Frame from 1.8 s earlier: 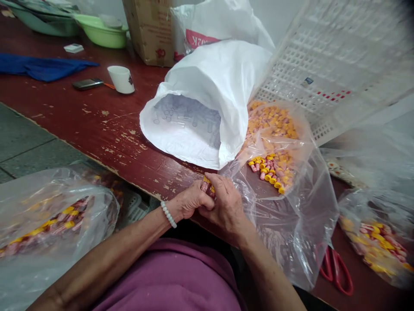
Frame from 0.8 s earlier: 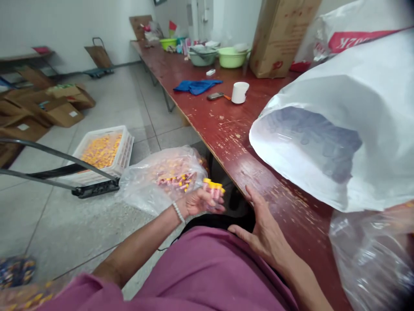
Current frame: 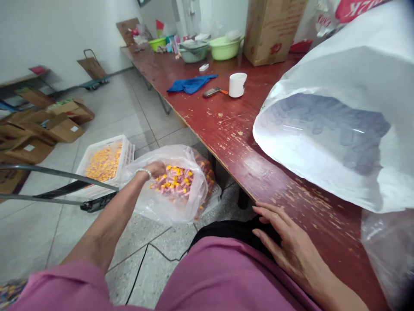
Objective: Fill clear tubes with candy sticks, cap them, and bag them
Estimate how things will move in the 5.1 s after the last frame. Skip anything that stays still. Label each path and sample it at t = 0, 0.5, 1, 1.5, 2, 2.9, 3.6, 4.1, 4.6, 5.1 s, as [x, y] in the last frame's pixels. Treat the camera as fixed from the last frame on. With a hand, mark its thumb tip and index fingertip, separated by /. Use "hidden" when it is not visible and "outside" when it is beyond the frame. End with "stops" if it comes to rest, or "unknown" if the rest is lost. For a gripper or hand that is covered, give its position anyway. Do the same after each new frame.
bunch of clear candy tubes: hidden hidden hidden [309, 154] [332, 161] [358, 161] [320, 178] [291, 177] [280, 162] [297, 168]
left hand: [166, 177]/[165, 176] [265, 142]/[275, 139] [287, 118]/[282, 112] [298, 150]/[303, 141] [307, 165]/[333, 150] [373, 177]/[377, 163] [341, 170]/[338, 163] [306, 188]/[316, 176] [299, 176]/[298, 154] [317, 184]/[310, 160]
right hand: [257, 228]/[251, 209] [339, 164]/[328, 152] [342, 155]/[352, 150] [318, 169]/[327, 149] [332, 173]/[358, 144] [372, 186]/[383, 173] [348, 204]/[342, 193] [323, 169]/[315, 158] [313, 166]/[311, 160] [316, 181]/[308, 172]

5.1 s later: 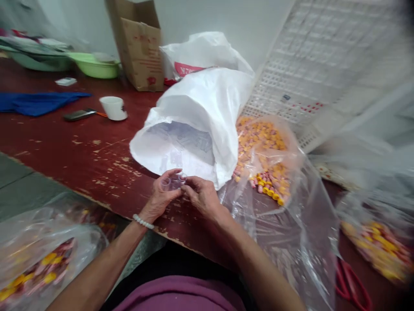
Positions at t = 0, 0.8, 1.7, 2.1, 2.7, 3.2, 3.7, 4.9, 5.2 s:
bunch of clear candy tubes: [173, 181] [198, 194] [199, 197] [209, 206] [203, 200] [211, 203] [215, 208] [223, 216] [226, 218]
pink candy stick with yellow cap: hidden hidden hidden [228, 208] [214, 199] [223, 202] [228, 206] hidden hidden
left hand: [186, 189]/[181, 172] [210, 199]/[202, 184] [214, 208]/[207, 194] [214, 217]/[217, 205] [216, 217]/[209, 200] [224, 217]/[219, 202] [225, 221]/[223, 207] [218, 225]/[224, 216] [224, 231]/[232, 218]
right hand: [185, 187]/[180, 182] [259, 182]/[252, 177] [259, 189]/[258, 182] [233, 215]/[225, 199] [250, 205]/[242, 194] [253, 197]/[250, 193] [242, 218]/[235, 206] [250, 211]/[239, 206] [248, 209]/[237, 202]

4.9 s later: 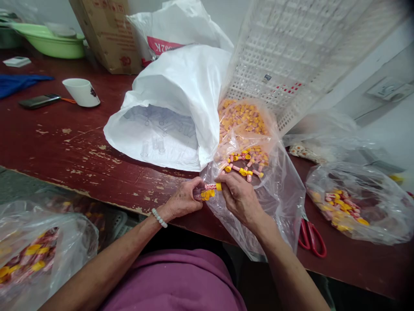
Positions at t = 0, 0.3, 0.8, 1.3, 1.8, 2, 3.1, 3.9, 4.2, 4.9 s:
bunch of clear candy tubes: [203, 193] [205, 193] [186, 185] [170, 181] [183, 185] [196, 193] [202, 188] [189, 189] [179, 200] [151, 209]
left hand: [198, 201]/[204, 192] [203, 205]/[210, 193] [193, 196]/[191, 181] [177, 189]/[176, 177] [188, 196]/[189, 186] [191, 204]/[198, 196] [206, 203]/[204, 192] [197, 208]/[198, 196] [187, 213]/[189, 205] [163, 218]/[167, 206]
right hand: [225, 184]/[215, 181] [223, 182]/[213, 177] [219, 179]/[213, 175] [196, 174]/[195, 167] [196, 174]/[194, 173] [207, 156]/[205, 149] [204, 188]/[207, 184] [190, 202]/[194, 171] [174, 215]/[171, 185] [156, 229]/[158, 193]

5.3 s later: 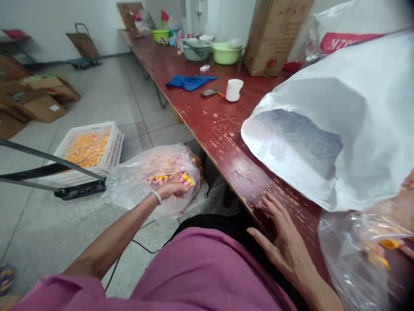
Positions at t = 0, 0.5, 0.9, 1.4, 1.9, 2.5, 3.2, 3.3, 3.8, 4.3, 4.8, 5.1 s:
bunch of clear candy tubes: [185, 181] [152, 161] hidden hidden hidden hidden hidden hidden hidden hidden hidden hidden
bunch of clear candy tubes: hidden hidden hidden [295, 140] [295, 140] [293, 139] [284, 138] [282, 138] [284, 142] [303, 136] [322, 125] [318, 127]
left hand: [192, 191]/[191, 184] [154, 164]/[153, 158] [189, 168]/[183, 171] [262, 136]/[276, 136] [258, 141]/[270, 140] [271, 150]/[270, 143] [267, 152]/[268, 145] [266, 151]/[269, 145] [257, 148]/[266, 149] [266, 150]/[273, 148] [280, 155]/[284, 155] [288, 157]/[296, 149]
right hand: [252, 227]/[264, 197] [255, 222]/[258, 202] [287, 208]/[283, 193] [307, 149]/[298, 142] [290, 149]/[276, 137] [284, 154]/[286, 151] [273, 141]/[282, 140] [271, 145]/[278, 142] [273, 149]/[276, 146] [286, 148]/[287, 140] [296, 143]/[299, 136] [292, 146]/[296, 140]

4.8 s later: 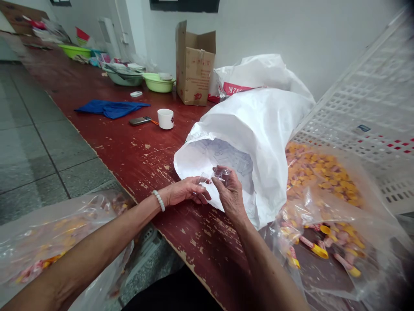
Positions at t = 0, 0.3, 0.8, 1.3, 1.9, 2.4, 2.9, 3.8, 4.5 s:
bunch of clear candy tubes: [215, 177] [209, 185] [207, 197] [206, 198] [196, 183] [192, 182] [250, 236] [304, 302] [271, 270]
pink candy stick with yellow cap: hidden hidden hidden hidden hidden hidden hidden [294, 268] [242, 232]
left hand: [207, 190]/[212, 186] [211, 194]/[218, 180] [216, 207]/[219, 197] [211, 195]/[213, 190] [202, 189]/[206, 179] [201, 183]/[199, 176] [233, 225]/[227, 203] [256, 272]/[266, 253] [246, 258]/[243, 236]
right hand: [215, 177]/[217, 169] [212, 183]/[215, 174] [218, 189]/[220, 175] [207, 198]/[211, 183] [221, 168]/[217, 165] [219, 189]/[214, 181] [227, 218]/[226, 210] [303, 278]/[282, 256] [320, 265]/[312, 251]

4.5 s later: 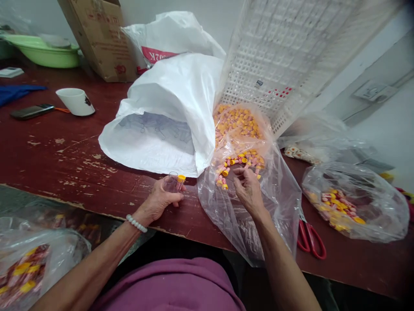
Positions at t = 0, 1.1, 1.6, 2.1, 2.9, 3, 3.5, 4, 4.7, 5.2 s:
bunch of clear candy tubes: [172, 184] [194, 188] [193, 189] [196, 193] [191, 190] [192, 190] [203, 199] [190, 190] [202, 192] [200, 210]
pink candy stick with yellow cap: [180, 181] [202, 183] [200, 185] [204, 190] [198, 184] [200, 185] hidden hidden hidden hidden
left hand: [186, 197]/[183, 184] [201, 198]/[202, 187] [200, 201]/[201, 189] [200, 205]/[203, 195] [201, 204]/[198, 187] [202, 205]/[200, 189] [201, 213]/[207, 206] [197, 206]/[197, 195] [204, 211]/[208, 199] [204, 216]/[211, 209]
right hand: [232, 179]/[228, 174] [233, 183]/[232, 177] [227, 185]/[226, 184] [215, 188]/[212, 180] [228, 177]/[226, 175] [227, 178]/[224, 175] [223, 171]/[220, 162] [227, 173]/[225, 169] [208, 189]/[206, 181] [199, 172]/[197, 161]

